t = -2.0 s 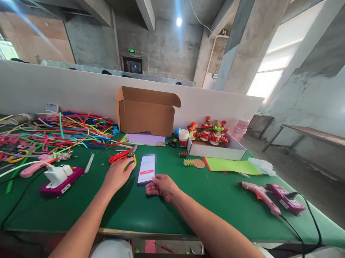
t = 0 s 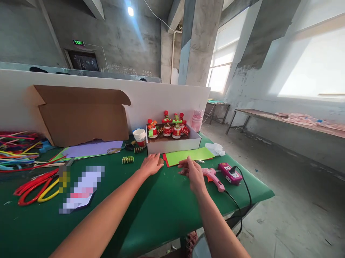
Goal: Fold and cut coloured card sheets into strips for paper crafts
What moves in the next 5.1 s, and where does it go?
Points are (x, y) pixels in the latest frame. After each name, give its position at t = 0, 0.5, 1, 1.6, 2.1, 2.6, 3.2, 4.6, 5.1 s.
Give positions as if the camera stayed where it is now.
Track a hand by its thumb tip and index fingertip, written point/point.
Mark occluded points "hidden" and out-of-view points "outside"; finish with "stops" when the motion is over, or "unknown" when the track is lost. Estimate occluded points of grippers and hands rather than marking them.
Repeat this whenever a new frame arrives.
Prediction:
lime green card sheet: (189, 156) (189, 156) (189, 156) (189, 156) (189, 156) (190, 157) (186, 157) (145, 226) (142, 223)
round brown cardboard disc: (158, 163) (158, 172) (157, 185) (156, 187) (158, 186) (158, 186) (158, 186) (158, 186) hidden
left hand: (160, 163)/(160, 156) (159, 185)/(160, 171) (144, 137)/(142, 133) (147, 137)/(146, 137) (171, 168)/(171, 162) (169, 161)/(167, 157) (169, 164)/(168, 160) (91, 253)/outside (100, 249)/(112, 245)
right hand: (185, 152)/(180, 163) (167, 163)/(165, 174) (151, 196)/(155, 172) (154, 190)/(152, 176) (170, 169)/(165, 169) (174, 169)/(169, 169) (178, 165)/(175, 168) (158, 191)/(159, 174) (152, 189)/(153, 179)

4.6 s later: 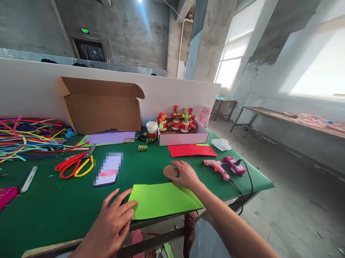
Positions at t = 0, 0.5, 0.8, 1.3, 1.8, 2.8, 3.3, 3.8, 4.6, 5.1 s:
round brown cardboard disc: (171, 172) hidden hidden hidden hidden (181, 164) stops
left hand: (125, 215)/(133, 220) (130, 213)/(138, 212) (130, 213)/(137, 213) (132, 214)/(136, 213) (130, 215)/(140, 209) (120, 225)/(133, 216) (124, 217)/(133, 214) (127, 215)/(130, 217) (129, 201)/(120, 216) (128, 200)/(122, 213)
right hand: (171, 176)/(171, 162) (165, 174)/(165, 166) (169, 172)/(166, 167) (176, 166)/(176, 171) (180, 159)/(180, 157) (192, 201)/(185, 202) (195, 197)/(189, 196) (195, 194)/(191, 198) (196, 191)/(204, 195) (196, 190)/(202, 194)

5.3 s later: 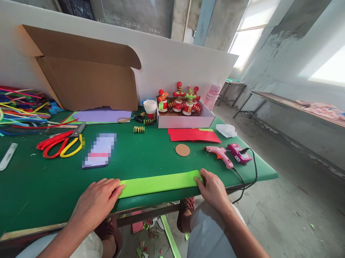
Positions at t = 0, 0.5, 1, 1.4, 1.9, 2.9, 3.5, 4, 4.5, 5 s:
left hand: (122, 185)/(117, 196) (122, 185)/(118, 196) (121, 186)/(117, 196) (123, 187)/(118, 194) (122, 188)/(117, 195) (120, 186)/(120, 191) (137, 220)/(137, 190) (139, 224)/(137, 191) (138, 226)/(137, 192) (144, 213)/(147, 187)
right hand: (197, 177)/(203, 182) (197, 178)/(201, 182) (197, 181)/(202, 183) (198, 180)/(203, 184) (201, 180)/(201, 178) (113, 236)/(127, 189) (124, 228)/(127, 188) (131, 234)/(138, 188) (173, 212)/(174, 175) (171, 220)/(173, 179)

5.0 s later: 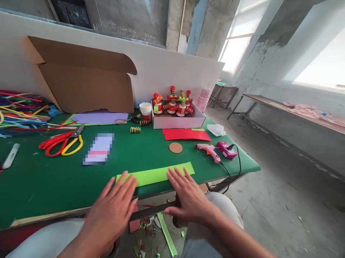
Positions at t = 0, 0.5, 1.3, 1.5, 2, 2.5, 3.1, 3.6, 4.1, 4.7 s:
left hand: (140, 201)/(143, 179) (137, 205)/(134, 176) (124, 210)/(123, 181) (127, 208)/(124, 180) (145, 194)/(150, 174) (135, 210)/(132, 181) (153, 189)/(155, 170) (126, 203)/(126, 179) (133, 180)/(141, 184) (125, 187)/(129, 191)
right hand: (164, 207)/(166, 172) (166, 202)/(166, 175) (138, 196)/(146, 171) (171, 181)/(175, 163) (157, 192)/(157, 168) (175, 181)/(177, 165) (144, 191)/(149, 167) (182, 180)/(185, 162) (154, 184)/(152, 174) (176, 175)/(175, 179)

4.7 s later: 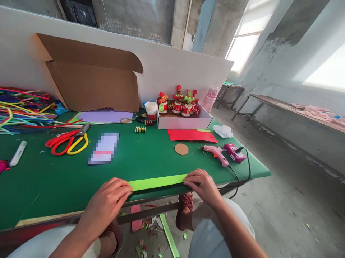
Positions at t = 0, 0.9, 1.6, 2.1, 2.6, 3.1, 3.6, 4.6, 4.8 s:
left hand: (130, 189)/(134, 193) (130, 180)/(126, 190) (129, 182)/(127, 191) (128, 182)/(127, 189) (128, 182)/(126, 192) (124, 184)/(149, 177) (125, 186)/(157, 182) (124, 189)/(151, 180) (129, 189)/(141, 177)
right hand: (183, 179)/(181, 182) (188, 173)/(191, 178) (189, 176)/(193, 179) (189, 175)/(193, 179) stops

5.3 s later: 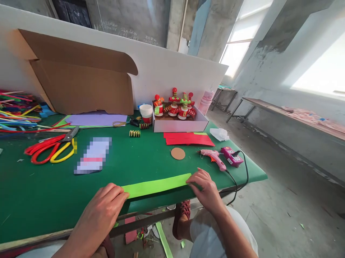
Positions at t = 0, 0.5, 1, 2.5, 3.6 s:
left hand: (123, 196)/(128, 203) (119, 200)/(121, 205) (119, 202)/(117, 207) (120, 192)/(109, 208) (113, 201)/(146, 191)
right hand: (189, 181)/(185, 185) (187, 184)/(186, 187) (186, 185)/(186, 189) (185, 176)/(193, 187) (185, 177)/(192, 187)

